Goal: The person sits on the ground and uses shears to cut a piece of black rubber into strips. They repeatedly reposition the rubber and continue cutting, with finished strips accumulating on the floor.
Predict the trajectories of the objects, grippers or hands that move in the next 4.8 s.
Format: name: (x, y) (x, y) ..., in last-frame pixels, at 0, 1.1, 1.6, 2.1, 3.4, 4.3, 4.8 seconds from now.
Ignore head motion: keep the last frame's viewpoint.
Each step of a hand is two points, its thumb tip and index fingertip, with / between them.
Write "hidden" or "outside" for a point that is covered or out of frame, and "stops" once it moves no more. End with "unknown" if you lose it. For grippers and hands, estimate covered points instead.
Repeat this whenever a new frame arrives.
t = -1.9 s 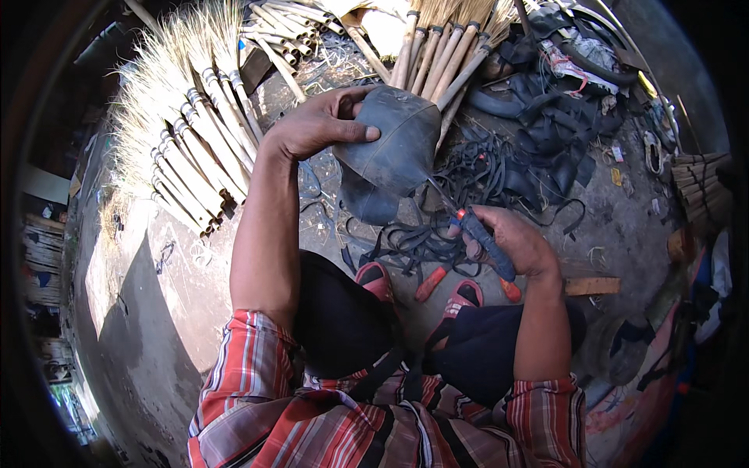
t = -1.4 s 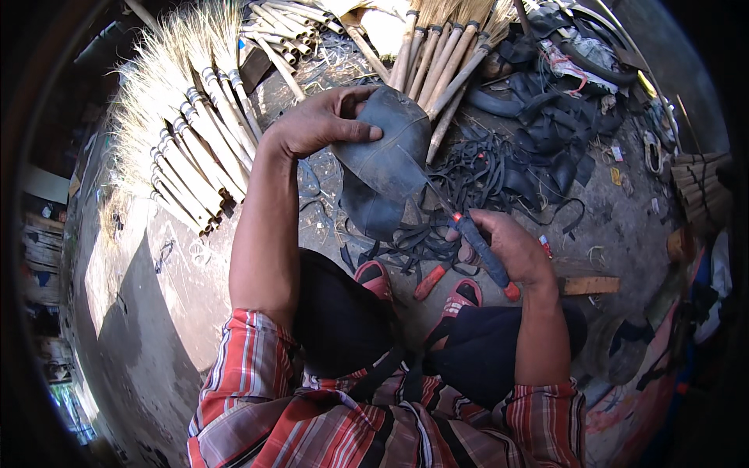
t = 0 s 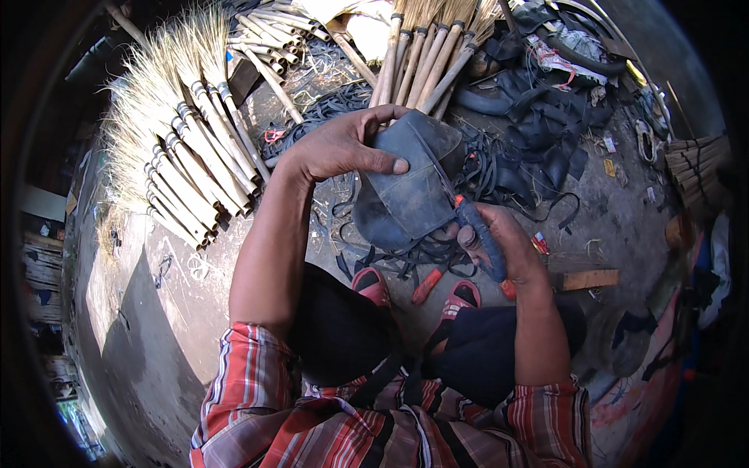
shears with blue wrapped handles: (461, 204) (518, 166) (508, 162) (531, 163) (409, 220) (423, 206) (428, 200)
black rubber sheet: (410, 178) (421, 176) (429, 199) (450, 193) (362, 111) (383, 119) (395, 123)
left hand: (408, 173)/(420, 123) (421, 135)/(427, 107) (377, 88)/(397, 101) (452, 146)/(451, 144) (324, 74)/(332, 79) (355, 83)/(356, 88) (371, 84)/(366, 89)
right hand: (448, 240)/(449, 232) (483, 208)/(480, 169) (469, 181)/(475, 174) (503, 161)/(503, 160) (417, 242)/(399, 243) (428, 237)/(408, 238) (422, 227)/(409, 229)

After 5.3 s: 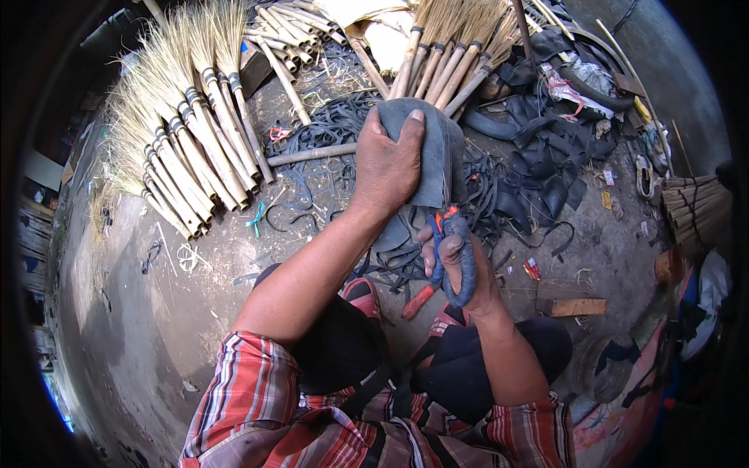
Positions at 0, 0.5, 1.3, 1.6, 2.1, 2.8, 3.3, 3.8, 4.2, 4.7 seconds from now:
shears with blue wrapped handles: (448, 214) (459, 208) (443, 230) (452, 223) (460, 213) (474, 206) (486, 201) (444, 224) (447, 218) (449, 210)
black rubber sheet: (431, 152) (445, 161) (424, 147) (436, 156) (444, 161) (457, 163) (460, 175) (423, 136) (434, 148) (434, 138)
left hand: (418, 113)/(411, 115) (434, 127)/(427, 124) (403, 90)/(401, 92) (419, 102)/(417, 102) (433, 115)/(431, 115) (451, 131)/(443, 117) (465, 153)/(456, 131) (398, 95)/(405, 101) (416, 104)/(418, 103) (417, 106)/(419, 102)
right hand: (445, 240)/(420, 239) (456, 225)/(430, 238) (424, 258)/(421, 251) (433, 251)/(427, 246) (445, 240)/(439, 237) (463, 229)/(451, 246) (476, 220)/(462, 241) (425, 249)/(427, 249) (442, 243)/(420, 238) (441, 231)/(422, 238)

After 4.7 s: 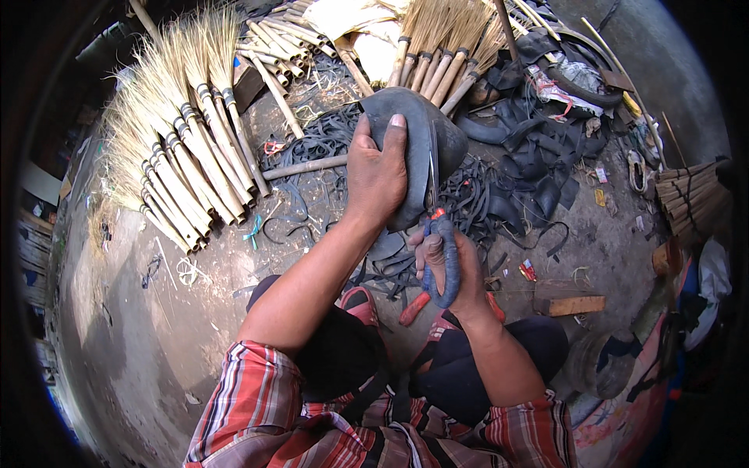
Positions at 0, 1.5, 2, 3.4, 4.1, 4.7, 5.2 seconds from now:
shears with blue wrapped handles: (437, 215) (428, 224) (433, 219) (437, 212) (465, 210) (516, 205) (518, 179)
black rubber sheet: (419, 146) (409, 139) (418, 146) (420, 165) (427, 203) (458, 217) (451, 221)
left hand: (401, 116)/(403, 112) (383, 104)/(386, 108) (395, 108)/(399, 113) (417, 121)/(415, 134) (446, 149)/(441, 161) (481, 224)/(478, 214) (440, 175)/(455, 222)
right hand: (429, 236)/(412, 244) (416, 248)/(403, 246) (417, 242)/(414, 258) (422, 230)/(414, 240) (452, 223)/(437, 242) (494, 204)/(480, 199) (472, 207)/(477, 191)

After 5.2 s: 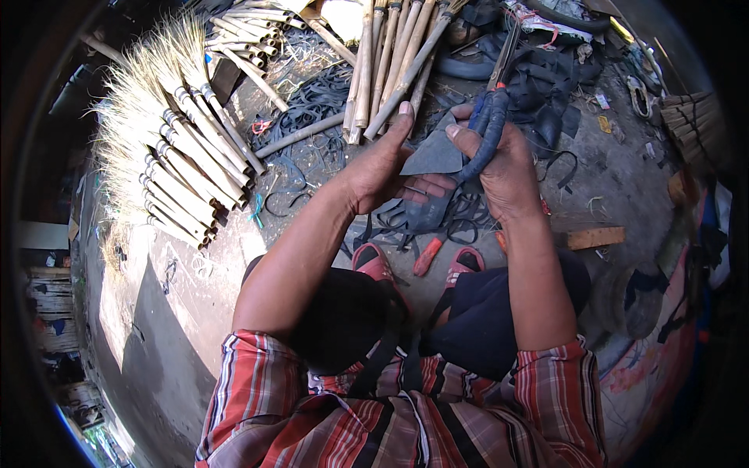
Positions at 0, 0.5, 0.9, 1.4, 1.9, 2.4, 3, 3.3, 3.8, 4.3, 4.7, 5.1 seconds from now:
shears with blue wrapped handles: (496, 94) (449, 144) (424, 167) (424, 157) (430, 158) (429, 154) (426, 155) (430, 145) (430, 145) (424, 146) (420, 152) (429, 148)
black rubber sheet: (434, 152) (360, 81) (350, 78) (360, 81) (368, 92) (378, 102) (379, 109) (393, 109) (394, 108) (388, 103) (381, 115) (393, 122)
left hand: (412, 106)/(444, 155) (366, 84)/(354, 73) (371, 89)/(352, 80) (382, 97)/(364, 75) (384, 94)/(379, 81) (392, 102)/(389, 85) (389, 99)/(389, 82) (411, 113)/(403, 85) (410, 112)/(402, 84) (408, 107)/(394, 74) (394, 100)/(386, 73) (403, 110)/(392, 77)
right hand: (451, 131)/(455, 115) (429, 176)/(436, 175) (413, 207)/(412, 194) (418, 183)/(414, 191) (417, 198)/(419, 190) (411, 187)/(420, 187) (408, 186)/(415, 187) (409, 170)/(417, 170) (406, 172)/(415, 172) (402, 170)/(414, 175) (401, 174)/(414, 185) (407, 180)/(416, 181)

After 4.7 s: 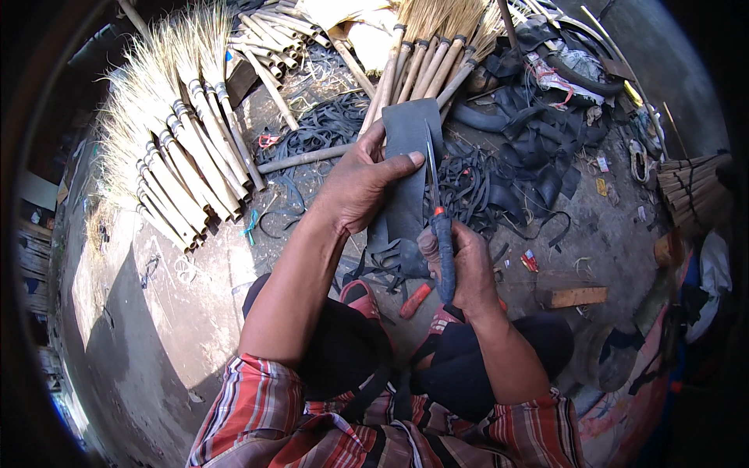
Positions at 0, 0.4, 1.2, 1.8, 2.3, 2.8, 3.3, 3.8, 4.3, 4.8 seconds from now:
shears with blue wrapped handles: (439, 213) (447, 209) (426, 208) (425, 212) (424, 216) (428, 215) (432, 210) (439, 207) (445, 199) (484, 195)
black rubber sheet: (408, 170) (418, 178) (398, 146) (393, 129) (390, 138) (393, 144) (402, 150) (412, 157) (421, 175) (416, 172)
left hand: (427, 160)/(419, 125) (433, 170)/(423, 130) (416, 163)/(406, 131) (412, 160)/(402, 129) (402, 150)/(391, 119) (402, 151)/(393, 128) (413, 163)/(409, 136) (420, 168)/(419, 142) (432, 187)/(431, 156) (429, 171)/(424, 152)
right hand: (419, 233)/(426, 242) (422, 238)/(428, 238) (407, 236)/(425, 235) (405, 239)/(436, 229) (406, 243)/(438, 235) (406, 242)/(444, 241) (408, 236)/(446, 238) (416, 232)/(449, 235) (427, 220)/(449, 225) (441, 218)/(455, 203)

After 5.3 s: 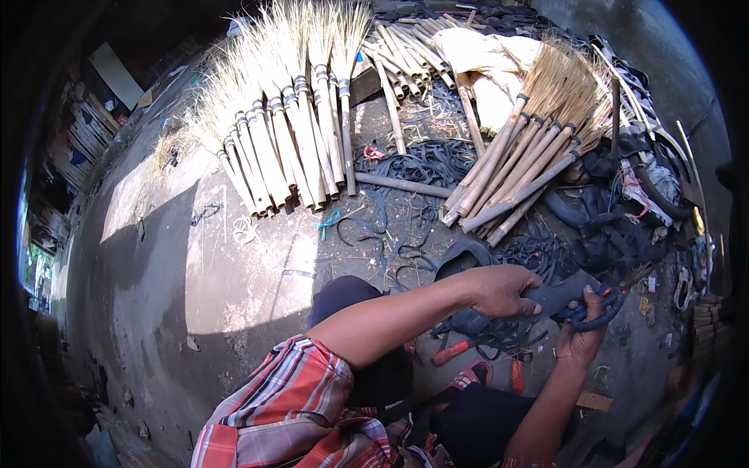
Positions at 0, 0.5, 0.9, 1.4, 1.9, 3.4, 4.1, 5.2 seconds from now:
shears with blue wrapped handles: (604, 296) (591, 282) (524, 284) (514, 288) (518, 286) (530, 277) stops
black rubber sheet: (559, 295) (538, 261) (511, 196) (506, 191) (516, 210) (525, 237) stops
left hand: (538, 313)/(533, 305) (550, 259)/(559, 257) (520, 210)/(524, 192) (511, 207)/(509, 182) (523, 230)/(518, 200) (532, 255)/(532, 221) (528, 256)/(529, 220) (530, 248)/(530, 213)
right hand: (590, 291)/(591, 289) (582, 278)/(575, 280) (505, 299)/(511, 293) (493, 309)/(492, 300) (498, 305)/(495, 301) (504, 290)/(504, 293) stops

